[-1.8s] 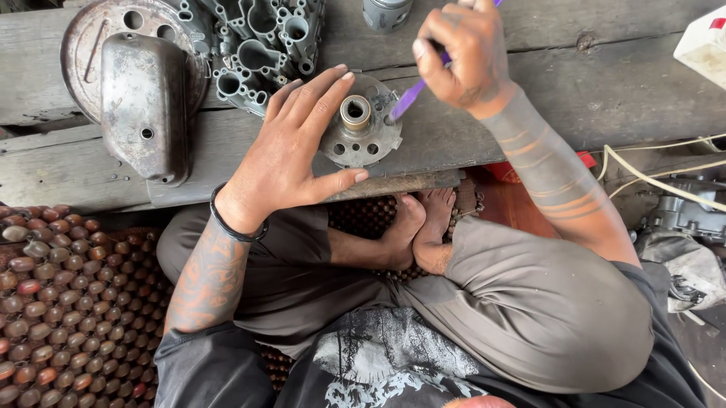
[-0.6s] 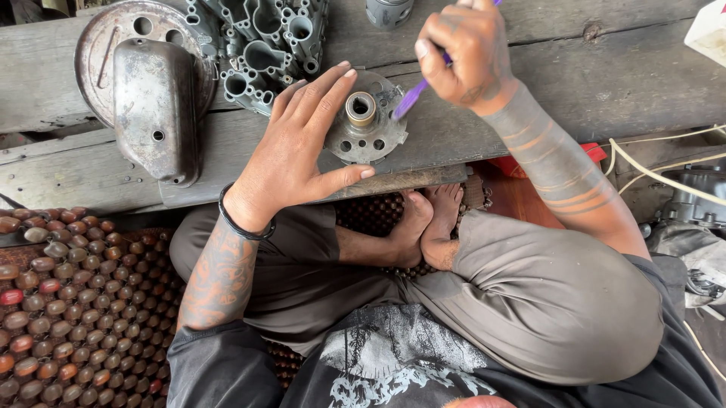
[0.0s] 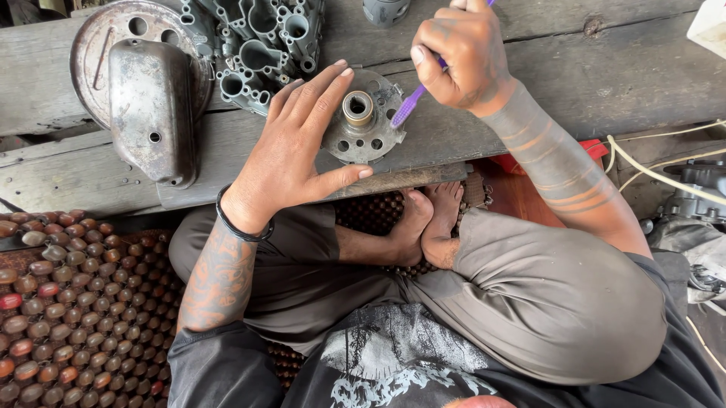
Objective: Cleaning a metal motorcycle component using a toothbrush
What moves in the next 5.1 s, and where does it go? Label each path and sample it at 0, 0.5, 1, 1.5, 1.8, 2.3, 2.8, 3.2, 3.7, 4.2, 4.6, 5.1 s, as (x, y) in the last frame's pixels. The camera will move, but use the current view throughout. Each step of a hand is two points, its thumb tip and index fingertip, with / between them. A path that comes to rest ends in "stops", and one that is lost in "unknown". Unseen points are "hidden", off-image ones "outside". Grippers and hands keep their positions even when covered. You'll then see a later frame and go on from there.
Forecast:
purple toothbrush: (442, 61) (451, 48) (447, 54) (444, 64) (450, 60) (450, 60) (448, 75) (439, 85) (456, 67) (448, 81) (456, 60) (447, 83)
right hand: (417, 48)/(428, 60) (427, 30)/(440, 47) (422, 35)/(435, 52) (420, 50)/(431, 63) (427, 49)/(439, 61) (432, 40)/(441, 58) (426, 63)/(437, 75) (412, 68)/(428, 82) (439, 35)/(458, 57) (424, 63)/(435, 80) (442, 36)/(445, 49) (418, 75)/(429, 96)

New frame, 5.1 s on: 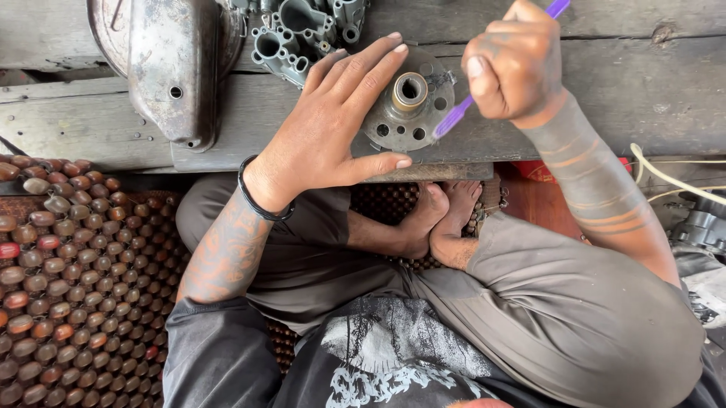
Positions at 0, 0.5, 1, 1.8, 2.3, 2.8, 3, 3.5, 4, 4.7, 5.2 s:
purple toothbrush: (500, 68) (513, 47) (509, 51) (506, 61) (520, 38) (503, 61) (519, 42) (501, 60) (516, 46) (507, 60) (522, 42)
right hand: (471, 55)/(477, 80) (496, 19)/(499, 51) (488, 27)/(491, 63) (479, 49)/(481, 74) (493, 18)/(512, 55) (476, 45)/(482, 73) (498, 19)/(503, 60) (473, 44)/(485, 74) (495, 26)/(500, 62) (482, 41)/(490, 77) (498, 20)/(506, 55)

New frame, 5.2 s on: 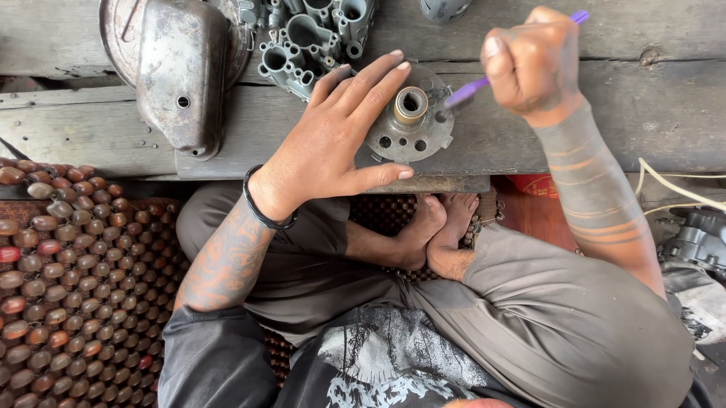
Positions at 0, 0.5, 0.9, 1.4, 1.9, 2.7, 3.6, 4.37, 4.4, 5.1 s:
purple toothbrush: (515, 61) (496, 84) (499, 80) (518, 64) (502, 82) (522, 57) (513, 66) (495, 94) (492, 95) (502, 83)
right hand: (493, 40)/(500, 73) (469, 71)/(476, 98) (473, 65)/(480, 97) (494, 42)/(499, 76) (477, 66)/(480, 93) (495, 36)/(501, 59) (489, 48)/(498, 82) (469, 79)/(476, 96) (460, 85)/(470, 102) (477, 71)/(480, 97)

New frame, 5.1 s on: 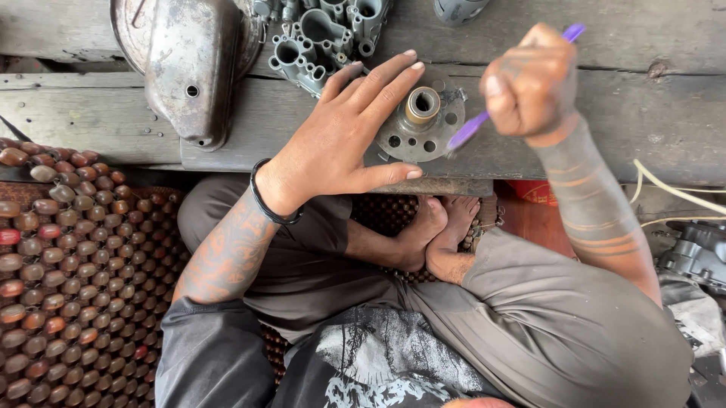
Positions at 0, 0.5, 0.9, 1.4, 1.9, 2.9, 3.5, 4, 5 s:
purple toothbrush: (515, 87) (515, 85) (500, 97) (525, 65) (497, 98) (504, 99) (526, 72) (508, 91) (507, 93)
right hand: (492, 75)/(492, 100) (491, 73)/(492, 98) (473, 85)/(476, 102) (502, 44)/(514, 82) (474, 82)/(473, 103) (482, 85)/(480, 108) (511, 53)/(505, 88) (484, 75)/(486, 102) (485, 81)/(485, 105)

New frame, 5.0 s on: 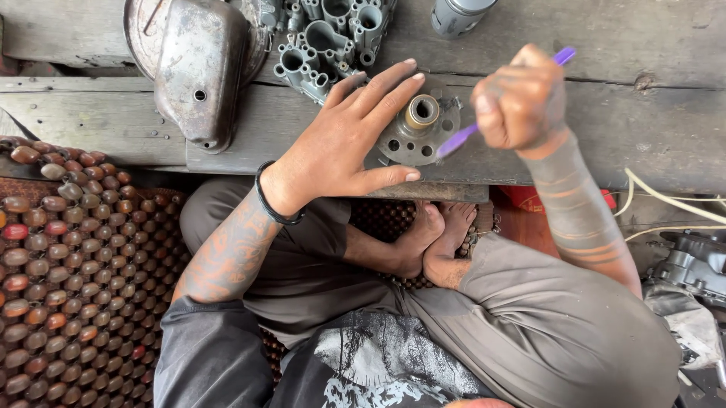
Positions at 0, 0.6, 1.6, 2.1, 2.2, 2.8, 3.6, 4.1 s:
purple toothbrush: (505, 103) (505, 104) (521, 94) (527, 85) (503, 100) (504, 85) (536, 65) (505, 93)
right hand: (483, 91)/(484, 114) (475, 94)/(479, 106) (467, 96)/(499, 99) (484, 68)/(514, 101) (458, 88)/(491, 111) (463, 72)/(486, 88) (509, 37)/(530, 77) (470, 81)/(473, 76)

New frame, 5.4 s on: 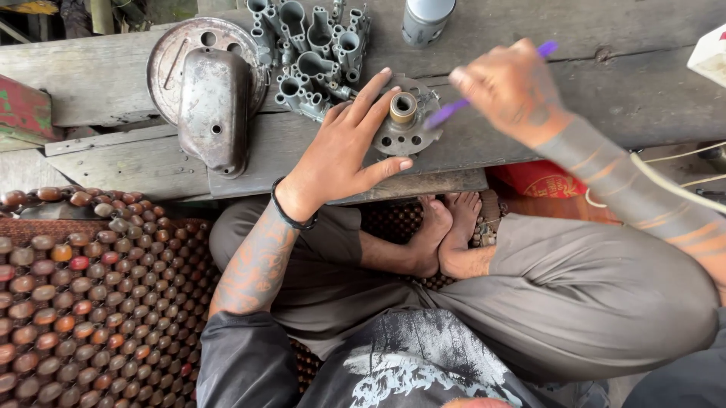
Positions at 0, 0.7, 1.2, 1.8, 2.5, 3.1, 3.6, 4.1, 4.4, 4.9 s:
purple toothbrush: (489, 86) (499, 80) (473, 103) (474, 103) (495, 81) (474, 95) (479, 100) (492, 83) (488, 85) (473, 99)
right hand: (456, 73)/(484, 100) (471, 65)/(505, 90) (442, 92)/(477, 116) (440, 91)/(465, 113) (465, 64)/(486, 94) (443, 83)/(460, 99) (441, 91)/(468, 108) (466, 65)/(491, 91) (458, 68)/(484, 96) (436, 87)/(460, 106)

